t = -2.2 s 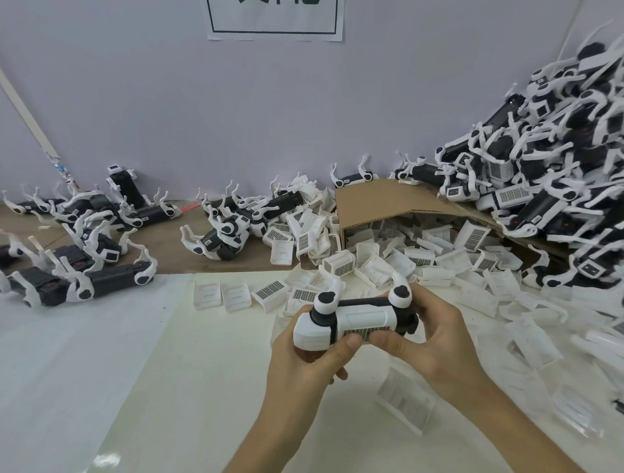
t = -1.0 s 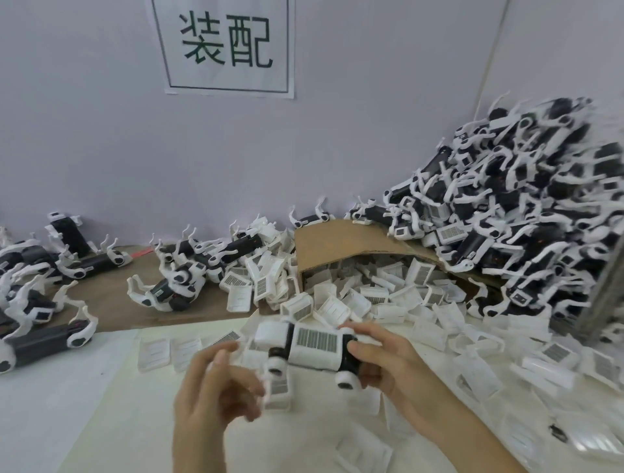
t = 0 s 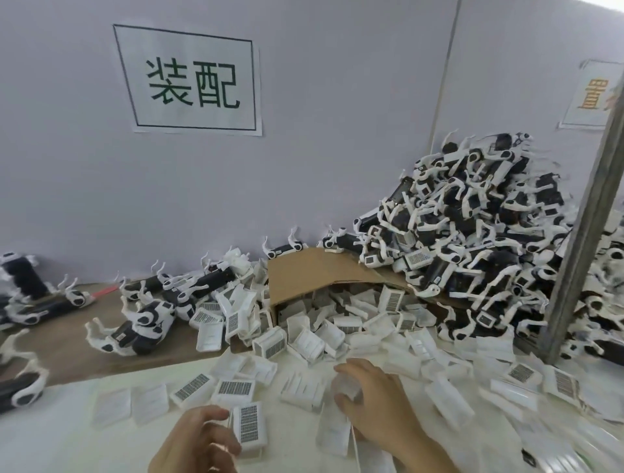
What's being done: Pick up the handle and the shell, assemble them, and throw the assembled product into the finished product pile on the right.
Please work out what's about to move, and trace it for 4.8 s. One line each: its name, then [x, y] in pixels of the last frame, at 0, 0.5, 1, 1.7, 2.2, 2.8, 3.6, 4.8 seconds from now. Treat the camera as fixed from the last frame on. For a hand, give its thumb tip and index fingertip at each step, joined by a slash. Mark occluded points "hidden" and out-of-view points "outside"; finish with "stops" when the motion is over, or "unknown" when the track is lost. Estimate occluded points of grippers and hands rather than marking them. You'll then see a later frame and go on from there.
black and white robot dog toy: [151, 318] [151, 318] [151, 318] [86, 321] [231, 405] [261, 419] [273, 429] [271, 431]
white plastic shell with grille: [345, 386] [344, 392] [330, 377] [344, 382] [340, 383] [293, 404] [269, 420] [267, 426]
left hand: [218, 416]/[232, 434] [195, 415]/[209, 422] [136, 342]/[145, 307] [92, 295]/[73, 300] [184, 394]/[212, 380] [224, 413]/[252, 404] [227, 418]/[252, 432] [228, 417]/[246, 439]
right hand: [335, 390]/[331, 360] [328, 399]/[342, 379] [330, 365]/[328, 383] [345, 355]/[330, 380] [340, 362]/[321, 374] [293, 418]/[288, 381] [281, 458]/[270, 405] [276, 459]/[270, 416]

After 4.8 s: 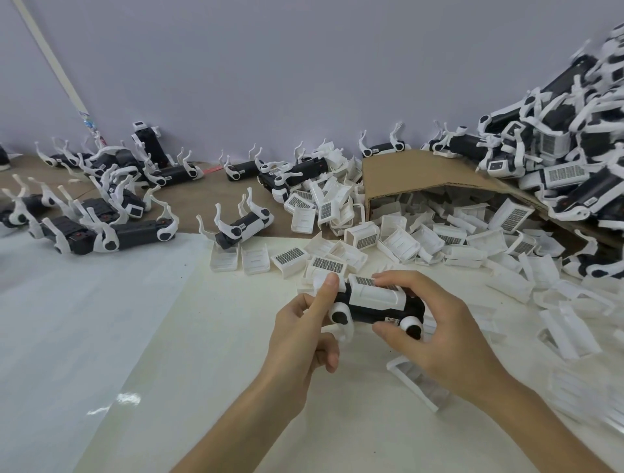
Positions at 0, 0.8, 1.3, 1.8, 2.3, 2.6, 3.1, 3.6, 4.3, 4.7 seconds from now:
black and white robot dog toy: [371, 302] [362, 293] [376, 289] [381, 300] [376, 294] [371, 291] [365, 295] [348, 296] [389, 263] outside
white plastic shell with grille: [375, 293] [374, 291] [383, 293] [385, 307] [383, 294] [374, 291] [368, 295] [357, 295] [397, 259] hidden
left hand: [337, 277]/[341, 305] [355, 298]/[331, 279] [368, 319]/[367, 268] [375, 330]/[378, 288] [383, 316]/[370, 280] [371, 305]/[372, 297] [367, 303]/[361, 293] [342, 277]/[342, 292] [262, 255]/[304, 273] [262, 251]/[310, 285]
right hand: [373, 326]/[374, 288] [378, 321]/[376, 285] [393, 305]/[400, 256] [389, 328]/[395, 274] [397, 306]/[395, 265] [390, 302]/[388, 270] [385, 304]/[382, 282] [410, 285]/[402, 273] [438, 241]/[427, 237] [586, 40]/[611, 0]

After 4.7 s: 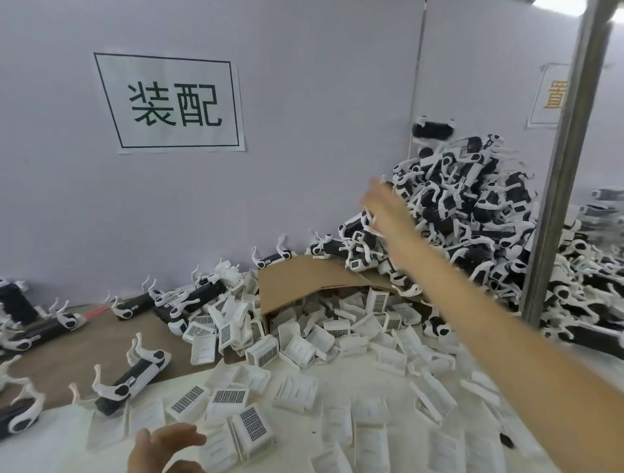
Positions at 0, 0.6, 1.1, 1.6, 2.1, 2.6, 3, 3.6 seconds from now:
black and white robot dog toy: [132, 380] [132, 380] [132, 380] [135, 371] [148, 390] [190, 436] [205, 439] [249, 397]
white plastic shell with grille: hidden [324, 396] [311, 382] [303, 390] [304, 381] [287, 399] stops
left hand: [147, 413]/[203, 436] [133, 425]/[141, 424] [135, 416]/[86, 400] [140, 378]/[124, 372] [141, 372]/[173, 382] [177, 413]/[222, 412] [188, 415]/[241, 426] [232, 424]/[255, 384]
right hand: [359, 201]/[366, 177] [314, 396]/[318, 405] [323, 390]/[313, 384] [316, 385]/[312, 386] [317, 388]/[314, 381] [304, 408]/[286, 394] [280, 407]/[271, 396] [263, 431]/[255, 378]

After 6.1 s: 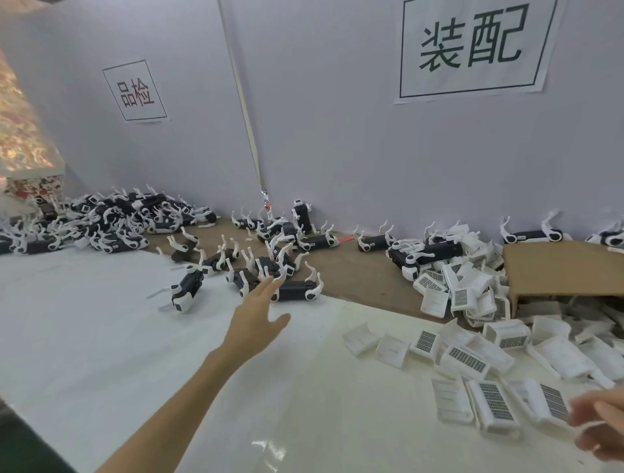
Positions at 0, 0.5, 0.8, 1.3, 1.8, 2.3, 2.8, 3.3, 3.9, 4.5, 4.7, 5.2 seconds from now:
black and white robot dog toy: [294, 291] [303, 298] [386, 314] [519, 390] [521, 358] [558, 368] [500, 371] [462, 358] [514, 383] [487, 380] [499, 386] [553, 420]
white plastic shell with grille: [493, 405] [493, 405] [493, 405] [493, 405] [493, 405] [493, 405] [493, 405] [568, 439] [598, 412] [595, 390] [576, 404] [588, 439]
left hand: [287, 314]/[281, 279] [312, 309]/[297, 289] [397, 329]/[390, 308] [534, 388]/[517, 384] [532, 390]/[525, 355] [504, 424]/[553, 356] [520, 376]/[520, 378] [466, 350]/[475, 358] [514, 376]/[531, 381] [490, 367]/[501, 371] [499, 374]/[513, 372] [559, 421]/[566, 396]
right hand: [571, 423]/[542, 439] [588, 425]/[572, 438] [578, 422]/[562, 431] [537, 452]/[542, 373] [565, 393]/[571, 359] [588, 401]/[553, 355] [568, 415]/[549, 362] [545, 450]/[544, 399] [566, 430]/[578, 374] [612, 426]/[605, 353] [597, 430]/[581, 362] [585, 383]/[552, 406]

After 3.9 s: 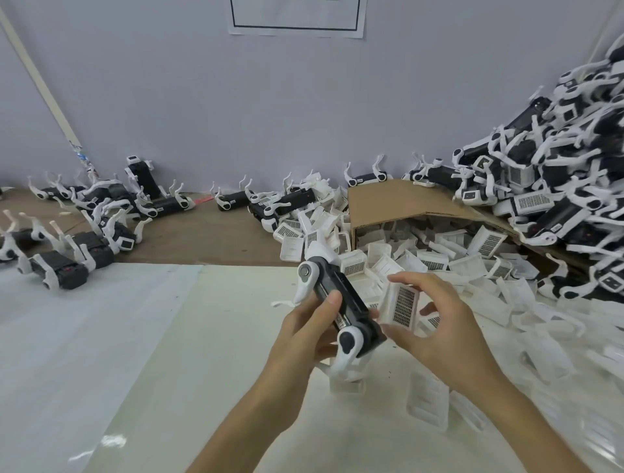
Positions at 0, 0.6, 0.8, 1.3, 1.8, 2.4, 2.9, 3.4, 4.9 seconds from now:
black and white robot dog toy: [341, 302] [324, 306] [333, 308] [368, 323] [364, 322] [362, 317] [365, 316] [361, 317] [369, 315]
white plastic shell with grille: [401, 306] [395, 290] [384, 305] [394, 328] [380, 322] [372, 314] [370, 317] [365, 316] [377, 306]
left hand: [338, 296]/[356, 297] [322, 293]/[337, 295] [330, 297]/[345, 293] [371, 322]/[377, 301] [363, 318]/[372, 313] [354, 310]/[374, 304] [365, 314]/[383, 301] [383, 330]/[388, 312] [258, 280]/[286, 301]
right hand: [382, 327]/[386, 281] [403, 314]/[401, 258] [394, 320]/[387, 270] [388, 286]/[372, 312] [387, 303]/[361, 307] [381, 303]/[352, 310] [374, 305]/[344, 303] [371, 314]/[353, 322] [398, 286]/[377, 291]

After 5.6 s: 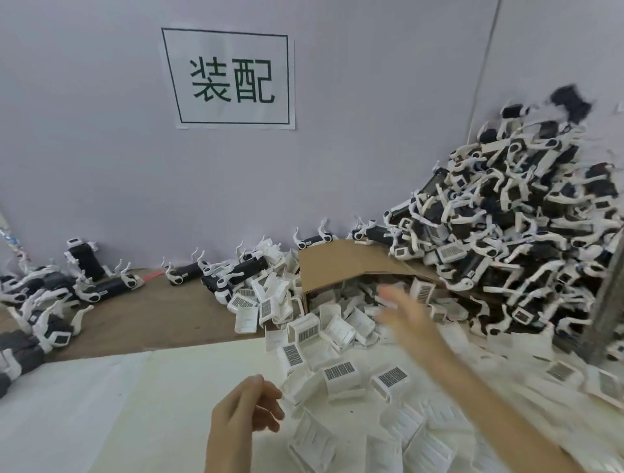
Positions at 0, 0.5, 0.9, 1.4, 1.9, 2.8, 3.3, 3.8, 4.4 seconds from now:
black and white robot dog toy: [219, 288] [219, 288] [219, 288] [215, 286] [236, 297] [316, 400] [322, 409] [318, 417] [315, 419]
white plastic shell with grille: [341, 378] [339, 380] [336, 363] [333, 363] [363, 357] [344, 360] [337, 374] [326, 392] [324, 394]
left hand: [258, 379]/[278, 409] [289, 380]/[290, 369] [229, 308]/[222, 291] [223, 289]/[215, 292] [223, 324]/[225, 305] [285, 427]/[297, 401] [287, 430]/[299, 394] [276, 426]/[300, 399] [275, 428]/[299, 411]
right hand: [373, 310]/[373, 286] [345, 391]/[348, 376] [341, 390]/[354, 384] [356, 388]/[351, 382] [369, 354]/[360, 355] [354, 358]/[342, 353] [339, 384]/[341, 364] [342, 399]/[350, 399] [337, 401]/[319, 383]

